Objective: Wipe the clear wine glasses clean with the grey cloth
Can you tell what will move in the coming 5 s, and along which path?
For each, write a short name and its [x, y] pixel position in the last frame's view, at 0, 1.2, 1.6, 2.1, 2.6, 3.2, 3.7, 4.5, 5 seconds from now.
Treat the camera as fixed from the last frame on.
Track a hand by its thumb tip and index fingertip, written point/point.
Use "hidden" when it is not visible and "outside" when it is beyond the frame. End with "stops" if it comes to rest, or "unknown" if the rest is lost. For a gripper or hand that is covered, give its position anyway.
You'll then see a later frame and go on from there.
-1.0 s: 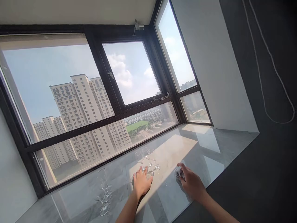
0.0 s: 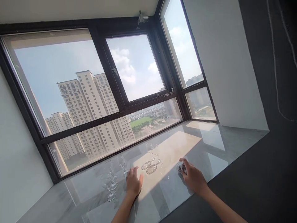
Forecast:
clear wine glass: [155, 154] [122, 178] [123, 175] [122, 175] [122, 174] [120, 172] stops
clear wine glass: [152, 149] [152, 149] [152, 149] [152, 149] [152, 149] [159, 152] [149, 162] [120, 182] [129, 169]
left hand: [140, 173]/[138, 168] [136, 185]/[132, 180] [133, 182]/[128, 179] [132, 180]/[126, 178] [131, 180]/[125, 178] [161, 171]/[161, 162] [154, 179]/[155, 176] [124, 193]/[125, 189] [133, 177]/[134, 171]

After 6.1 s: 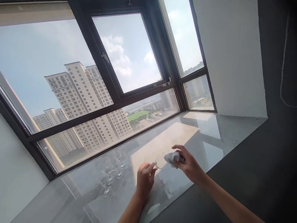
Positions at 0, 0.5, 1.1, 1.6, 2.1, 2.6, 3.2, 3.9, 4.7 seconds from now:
grey cloth: [174, 159] [175, 158] [170, 166] [180, 160] [178, 160] [179, 160] [178, 160] [177, 158] [168, 149]
clear wine glass: [159, 162] [162, 165] [156, 165] [156, 145] [153, 143] stops
clear wine glass: [104, 185] [104, 185] [104, 185] [104, 185] [104, 185] [103, 181] [161, 157] [157, 147] [158, 158]
left hand: [155, 167]/[157, 164] [159, 171]/[158, 176] [161, 173]/[162, 174] [160, 153]/[160, 152] [123, 187]/[119, 179] [108, 181]/[104, 181] [156, 163]/[159, 162] [161, 155]/[163, 153] [151, 165]/[154, 165]
right hand: [173, 159]/[172, 150] [174, 157]/[175, 149] [170, 167]/[170, 155] [182, 162]/[178, 151] [181, 162]/[177, 152] [180, 162]/[177, 152] [181, 162]/[177, 151] [180, 161]/[176, 151] [171, 151]/[168, 141]

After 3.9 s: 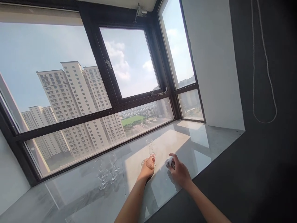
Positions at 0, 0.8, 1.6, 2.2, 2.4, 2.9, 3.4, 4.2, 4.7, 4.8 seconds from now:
grey cloth: [170, 163] [163, 154] [169, 160] [170, 161] [175, 162] [175, 164] [175, 166] [175, 166] [175, 165] [173, 163]
clear wine glass: [152, 152] [152, 163] [152, 168] [154, 166] [155, 160] [153, 153] stops
clear wine glass: [101, 178] [101, 178] [101, 178] [101, 178] [101, 178] [101, 178] [101, 178] [97, 180] [105, 177] [119, 174]
left hand: [155, 160]/[157, 159] [146, 169]/[149, 170] [155, 174]/[154, 179] [157, 174]/[157, 176] [157, 169]/[157, 166] [156, 161]/[153, 157] [154, 160]/[153, 157] [106, 182]/[98, 179] [108, 177]/[108, 173] [120, 175]/[121, 171]
right hand: [173, 166]/[169, 156] [165, 156]/[163, 146] [169, 162]/[167, 151] [171, 163]/[169, 154] [176, 164]/[174, 155] [177, 166]/[174, 157] [177, 166]/[175, 158] [176, 166]/[174, 158] [176, 166]/[174, 157] [175, 165]/[172, 156]

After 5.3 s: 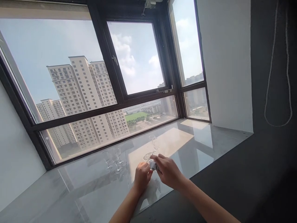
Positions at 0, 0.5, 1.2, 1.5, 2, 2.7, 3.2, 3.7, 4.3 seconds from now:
grey cloth: [154, 165] [167, 157] [161, 162] [163, 157] [167, 153] [167, 154] [162, 162] [155, 170] [160, 165]
clear wine glass: [116, 162] [116, 162] [116, 162] [116, 162] [116, 162] [116, 162] [132, 167] [151, 172] [150, 166]
clear wine glass: [149, 165] [155, 161] [156, 168] [158, 163] [160, 157] stops
left hand: [150, 168]/[152, 170] [150, 167]/[151, 169] [154, 172]/[154, 173] [158, 168]/[158, 169] [160, 160]/[160, 157] [113, 167]/[102, 166] unknown
right hand: [159, 168]/[151, 158] [168, 159]/[165, 149] [161, 164]/[160, 154] [163, 159]/[163, 148] [166, 155]/[167, 145] [167, 156]/[166, 145] [163, 164]/[161, 152] [160, 173]/[152, 160] [159, 167]/[158, 155]

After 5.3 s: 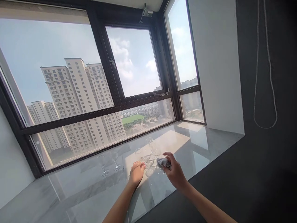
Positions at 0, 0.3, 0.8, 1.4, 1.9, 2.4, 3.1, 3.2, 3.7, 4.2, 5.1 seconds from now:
grey cloth: [164, 164] [162, 166] [162, 167] [161, 171] [154, 177] [160, 170] [159, 169] [162, 165] [165, 165] [169, 165] [167, 170]
clear wine glass: [115, 159] [115, 159] [115, 159] [121, 155] [151, 175] [151, 169] [152, 167] [152, 166] [145, 163] [147, 165] [146, 160]
clear wine glass: [140, 157] [141, 151] stops
left hand: [144, 166]/[144, 167] [144, 158]/[145, 157] [119, 163]/[112, 160] [122, 161]/[123, 160] [153, 177]/[155, 181] [149, 173]/[151, 175] unknown
right hand: [164, 165]/[163, 156] [163, 168]/[161, 158] [162, 169]/[160, 159] [162, 173]/[159, 163] [161, 178]/[152, 170] [161, 172]/[158, 161] [162, 171]/[159, 158] [162, 167]/[161, 155] [167, 166]/[166, 156] [170, 168]/[168, 158] [171, 173]/[165, 162]

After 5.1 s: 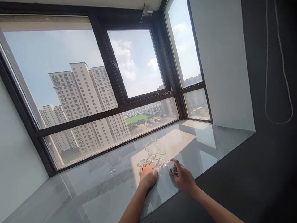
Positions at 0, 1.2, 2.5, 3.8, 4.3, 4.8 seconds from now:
grey cloth: [173, 168] [172, 170] [162, 168] [179, 164] stops
clear wine glass: [110, 163] [118, 160] [155, 169] [150, 165] [153, 166] [156, 163]
left hand: [156, 170]/[154, 163] [120, 165]/[119, 162] [151, 173]/[154, 173] [152, 172]/[150, 174] [153, 174]/[153, 176] [156, 177]/[159, 171]
right hand: [176, 172]/[171, 161] [176, 173]/[170, 161] [166, 174]/[160, 158] [181, 166]/[177, 156] stops

